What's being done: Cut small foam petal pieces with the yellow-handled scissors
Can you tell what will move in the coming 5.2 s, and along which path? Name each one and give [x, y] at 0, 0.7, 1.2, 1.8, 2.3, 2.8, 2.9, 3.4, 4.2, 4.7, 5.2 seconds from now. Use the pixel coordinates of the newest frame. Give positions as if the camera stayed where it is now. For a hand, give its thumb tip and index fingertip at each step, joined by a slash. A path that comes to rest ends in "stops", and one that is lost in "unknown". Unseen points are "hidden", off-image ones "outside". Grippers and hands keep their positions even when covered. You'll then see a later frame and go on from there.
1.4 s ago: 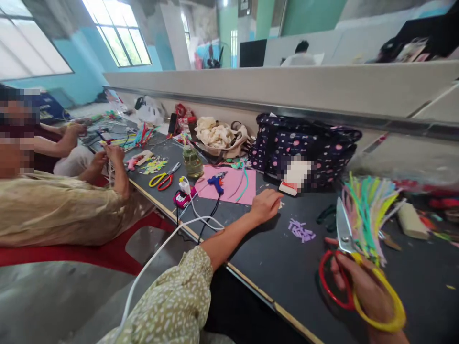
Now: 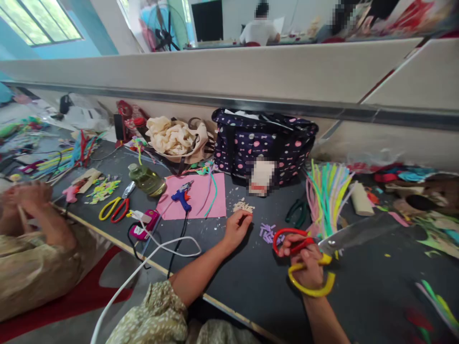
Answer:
large scissors with yellow and red handles: [321, 251] [309, 270] [310, 287] [313, 307] [330, 314] [316, 340] outside [299, 331] [279, 314] [261, 296] [261, 294]
pile of purple foam petal pieces: [268, 233] [268, 233] [268, 233] [268, 233] [279, 233] [264, 264] [260, 263] [260, 254] stops
left hand: [251, 217]/[253, 218] [265, 234]/[260, 232] [260, 231]/[257, 232] [266, 250]/[266, 246] [286, 252]/[290, 243] [271, 299]/[276, 291] [266, 292]/[270, 284] [257, 289]/[260, 282] [249, 280]/[248, 271] [244, 278]/[242, 268] [243, 281]/[239, 272]
right hand: [304, 249]/[294, 242] [294, 263]/[286, 258] [296, 288]/[296, 284] [302, 311]/[299, 284] [320, 309]/[316, 284] outside/[299, 308] outside/[297, 310] unknown

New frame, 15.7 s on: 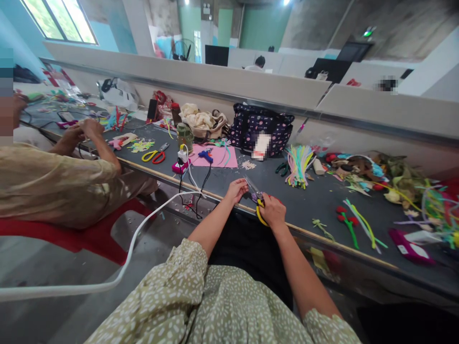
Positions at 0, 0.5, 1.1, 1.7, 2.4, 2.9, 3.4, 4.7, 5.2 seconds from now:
large scissors with yellow and red handles: [259, 201] [259, 201] [262, 197] [260, 200] [260, 200] [260, 201] [260, 201] [277, 205] [277, 204]
left hand: [249, 183]/[246, 181] [249, 183]/[246, 182] [249, 183]/[247, 180] [248, 184]/[246, 181] [249, 185]/[246, 183] [249, 186]/[246, 183] [249, 185]/[246, 182] [254, 184]/[251, 183] [247, 173]/[247, 172]
right hand: [261, 203]/[263, 194] [262, 203]/[263, 195] [264, 201]/[266, 195] [262, 203]/[263, 194] [262, 203]/[263, 194] [262, 203]/[262, 195] [262, 202]/[262, 195] [274, 205]/[279, 199] [275, 204]/[280, 198]

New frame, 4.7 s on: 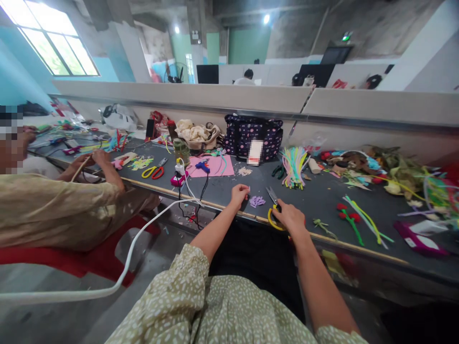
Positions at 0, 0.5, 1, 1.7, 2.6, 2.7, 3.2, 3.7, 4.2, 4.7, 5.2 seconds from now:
large scissors with yellow and red handles: [277, 207] [277, 207] [277, 206] [278, 209] [277, 206] [274, 204] [257, 206] stops
pile of cream foam petal pieces: [245, 171] [245, 171] [248, 170] [244, 180] stops
left hand: [251, 189]/[249, 189] [244, 179]/[244, 178] [251, 173]/[251, 168] [237, 184]/[239, 182] [253, 202]/[251, 202] [251, 201]/[250, 201] [247, 187]/[243, 187] stops
right hand: [274, 208]/[278, 202] [275, 207]/[279, 200] [275, 207]/[280, 200] [278, 213]/[281, 202] [277, 214]/[276, 212] [275, 211]/[273, 210] [257, 214]/[265, 207] [256, 215]/[263, 205] stops

